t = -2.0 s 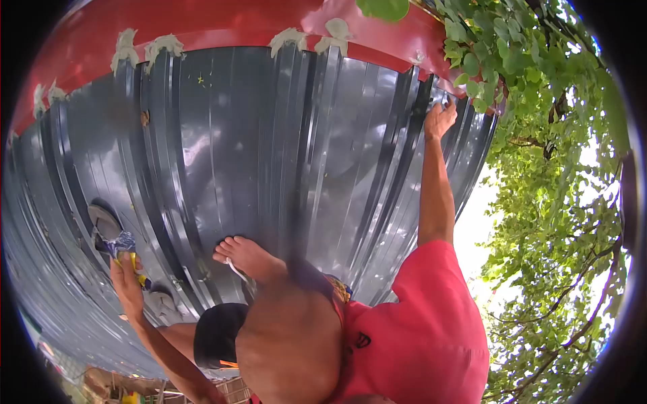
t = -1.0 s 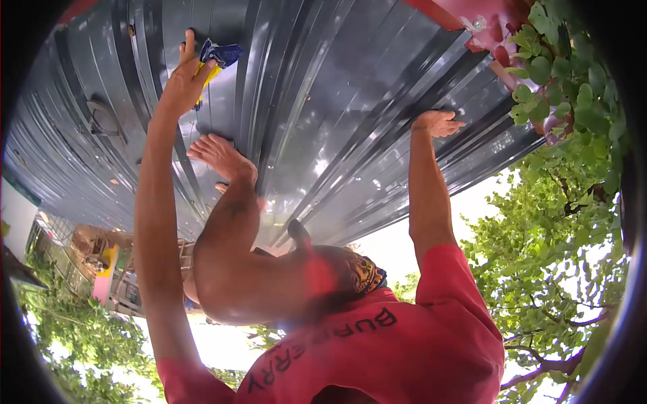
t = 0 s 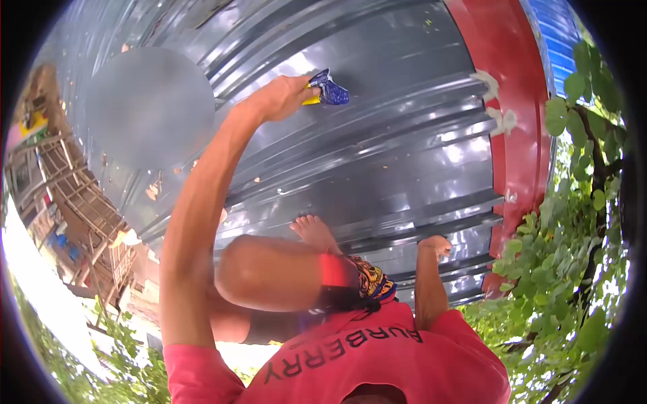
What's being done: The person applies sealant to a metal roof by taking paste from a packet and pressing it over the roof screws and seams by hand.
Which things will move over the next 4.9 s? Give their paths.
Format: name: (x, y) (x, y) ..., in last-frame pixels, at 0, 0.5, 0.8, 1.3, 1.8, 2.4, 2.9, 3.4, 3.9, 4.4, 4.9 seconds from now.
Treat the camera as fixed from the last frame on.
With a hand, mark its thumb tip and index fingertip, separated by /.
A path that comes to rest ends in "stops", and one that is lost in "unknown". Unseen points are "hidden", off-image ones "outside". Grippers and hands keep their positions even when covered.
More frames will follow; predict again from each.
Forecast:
blue and yellow sealant packet: (323, 89) (157, 157) (172, 121) (225, 127) (335, 119) (430, 199) (442, 209) (427, 162) (375, 139) (376, 139) (379, 143)
left hand: (316, 91)/(305, 93) (154, 168)/(154, 169) (167, 133)/(164, 132) (214, 130)/(220, 133) (322, 122)/(310, 117) (424, 195)/(419, 184) (435, 204)/(435, 197) (418, 158)/(421, 153) (368, 139)/(360, 136) (370, 138)/(363, 136) (374, 144)/(366, 141)
right hand: (436, 242)/(443, 247) (419, 224)/(425, 224) (357, 202)/(362, 196) (300, 197)/(307, 191) (436, 242)/(438, 244) (466, 218)/(468, 194) (475, 221)/(466, 202) (497, 238)/(495, 223) (508, 212)/(516, 202) (503, 213)/(515, 201) (507, 218)/(517, 205)

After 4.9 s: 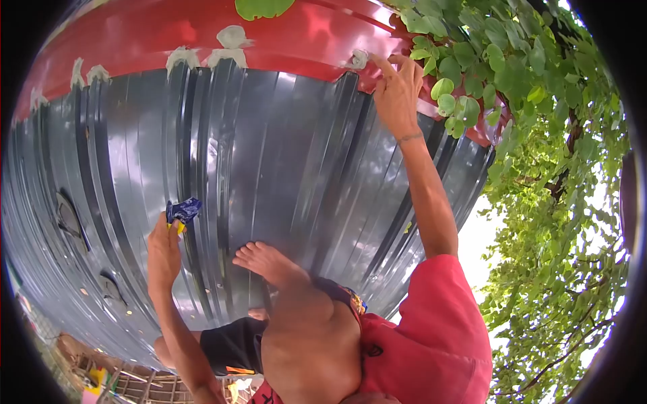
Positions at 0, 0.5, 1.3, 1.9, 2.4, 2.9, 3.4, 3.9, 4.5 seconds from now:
right hand: (383, 79)/(370, 56) (366, 77)/(350, 55) (366, 98)/(357, 68) (366, 83)/(353, 56) (368, 85)/(353, 60) (359, 99)/(359, 66) (366, 95)/(358, 67) (368, 87)/(360, 61) (365, 95)/(357, 65)

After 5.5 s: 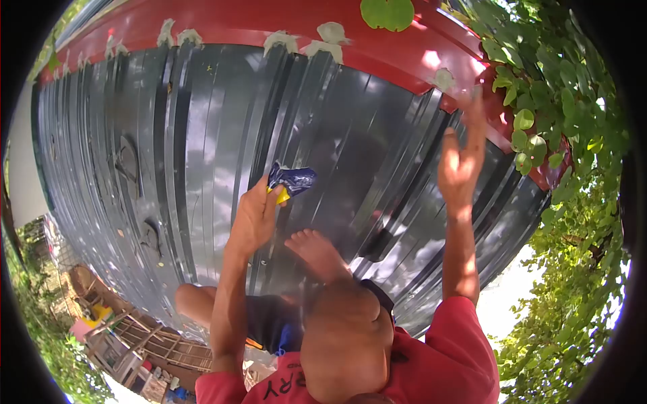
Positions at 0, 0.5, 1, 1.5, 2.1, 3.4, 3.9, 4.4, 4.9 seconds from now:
blue and yellow sealant packet: (288, 181) (301, 186) (304, 197) (300, 201) (265, 194) (267, 197) stops
left hand: (278, 188)/(278, 183) (288, 194)/(285, 189) (296, 194)/(287, 193) (292, 194)/(283, 196) (259, 194)/(253, 196) (261, 198)/(256, 201) (262, 197)/(254, 201) (261, 198)/(254, 200) (256, 197)/(252, 206)
right hand: (453, 135)/(473, 94) (333, 177)/(313, 163) (325, 178)/(302, 171) (321, 175)/(298, 175) (464, 135)/(456, 113) (446, 132)/(442, 97) (434, 136)/(444, 108) (425, 112)/(445, 96) (413, 110)/(433, 88)

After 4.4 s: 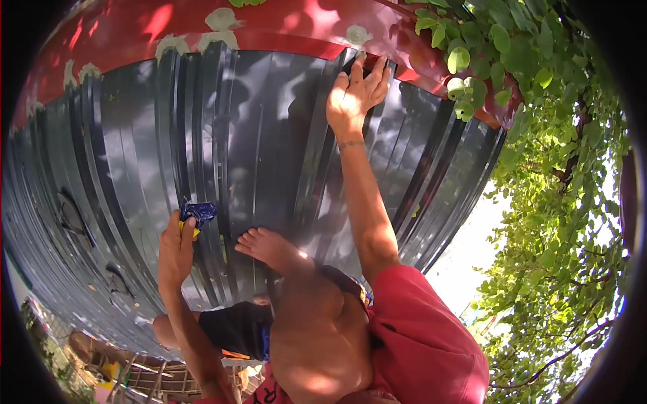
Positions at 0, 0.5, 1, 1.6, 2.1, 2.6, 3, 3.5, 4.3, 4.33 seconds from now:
right hand: (341, 76)/(361, 55) (327, 77)/(345, 49) (333, 79)/(346, 49) (332, 80)/(339, 50) (338, 76)/(359, 52) (329, 80)/(342, 52) (325, 87)/(337, 58) (349, 74)/(356, 50) (361, 100)/(363, 65) (361, 101)/(364, 66)

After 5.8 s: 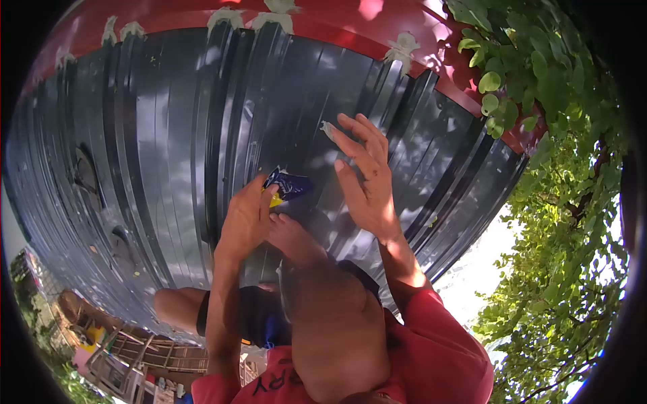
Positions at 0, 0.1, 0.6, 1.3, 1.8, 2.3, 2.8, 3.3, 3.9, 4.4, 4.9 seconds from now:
blue and yellow sealant packet: (285, 186) (286, 185) (271, 189) (264, 182) (233, 205) (237, 208) (239, 210) (236, 215) (232, 213) (226, 207) (261, 184)
left hand: (271, 189)/(266, 181) (271, 186)/(266, 178) (258, 189)/(255, 189) (246, 185)/(241, 189) (223, 204)/(222, 212) (228, 208)/(220, 204) (228, 209)/(224, 216) (225, 214)/(221, 213) (223, 213)/(221, 217) (218, 209)/(218, 205) (249, 185)/(247, 181)
right hand: (351, 161)/(347, 124) (319, 179)/(305, 146) (297, 180)/(275, 169) (299, 176)/(275, 163) (383, 83)/(390, 57) (365, 90)/(376, 61) (368, 91)/(374, 62) (408, 85)/(394, 56) (421, 76)/(404, 50) (462, 84)/(462, 49) (393, 137)/(393, 103)

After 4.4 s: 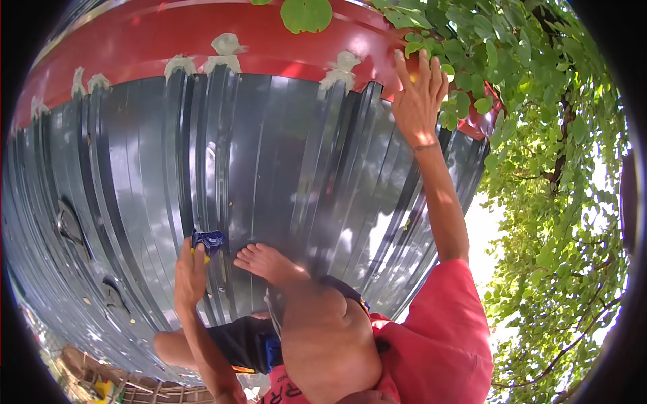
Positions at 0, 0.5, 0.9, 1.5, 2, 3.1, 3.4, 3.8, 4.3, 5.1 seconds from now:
blue and yellow sealant packet: (206, 241) (234, 214) (246, 217) (254, 215) (213, 233) (224, 239) (219, 239) stops
left hand: (199, 244)/(199, 241) (224, 217)/(221, 214) (233, 220)/(228, 216) (239, 218)/(234, 219) (206, 235)/(205, 238) (214, 240)/(212, 241) (211, 240)/(212, 242) (208, 238)/(209, 237) stops
right hand: (406, 86)/(400, 54) (347, 149)/(342, 118) (267, 189)/(247, 189) (262, 182)/(241, 188) (393, 106)/(380, 84) (370, 115)/(361, 90) (392, 106)/(370, 84) (401, 101)/(379, 77) (399, 104)/(376, 78) (389, 108)/(363, 86)

